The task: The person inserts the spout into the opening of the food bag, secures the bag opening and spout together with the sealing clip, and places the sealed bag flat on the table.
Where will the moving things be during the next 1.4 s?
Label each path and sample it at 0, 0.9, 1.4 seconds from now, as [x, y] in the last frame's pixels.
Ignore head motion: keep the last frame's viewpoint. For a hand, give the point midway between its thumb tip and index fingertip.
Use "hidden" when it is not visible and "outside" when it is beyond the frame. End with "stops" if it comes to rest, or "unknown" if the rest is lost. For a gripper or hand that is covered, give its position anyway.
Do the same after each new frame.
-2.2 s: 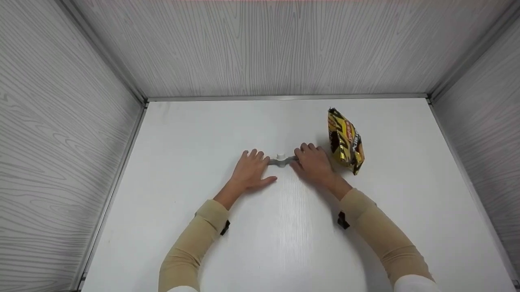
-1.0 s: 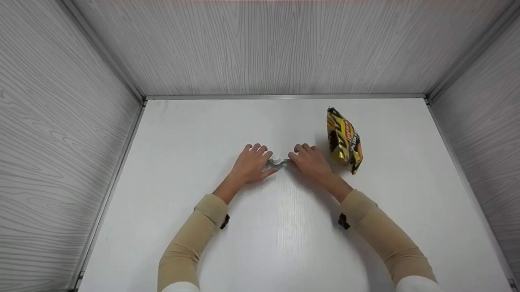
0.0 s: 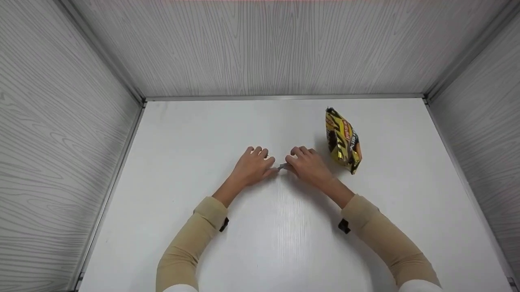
left hand: [270, 161] [266, 168] [265, 170]

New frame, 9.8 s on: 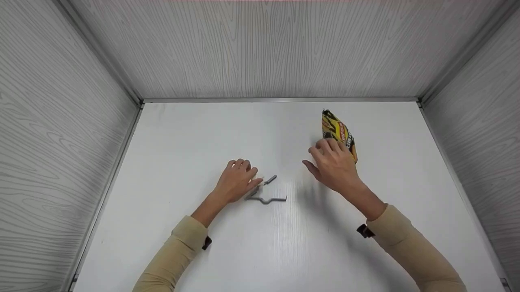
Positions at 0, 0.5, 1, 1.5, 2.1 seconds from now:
right hand: [305, 152] [315, 137] [322, 130] [327, 127] [330, 124]

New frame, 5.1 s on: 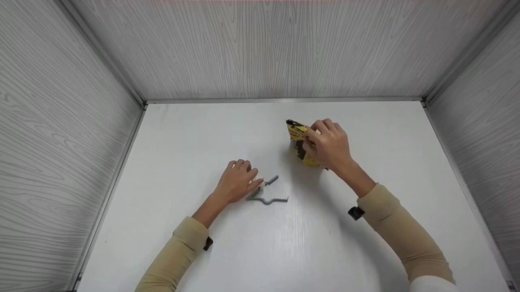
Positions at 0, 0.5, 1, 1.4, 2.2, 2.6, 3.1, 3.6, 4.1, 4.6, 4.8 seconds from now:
white plastic spout: [262, 184] [263, 184] [262, 181] [262, 177] [263, 171] [266, 164] [269, 156] [273, 149] [277, 137] [282, 132] [285, 132]
left hand: [255, 173] [255, 172] [255, 171] [256, 169] [258, 163] [260, 157] [262, 150] [268, 143] [272, 133] [276, 129] [278, 129]
right hand: [302, 131] [303, 135] [311, 136] [318, 136] [326, 137] [324, 136] stops

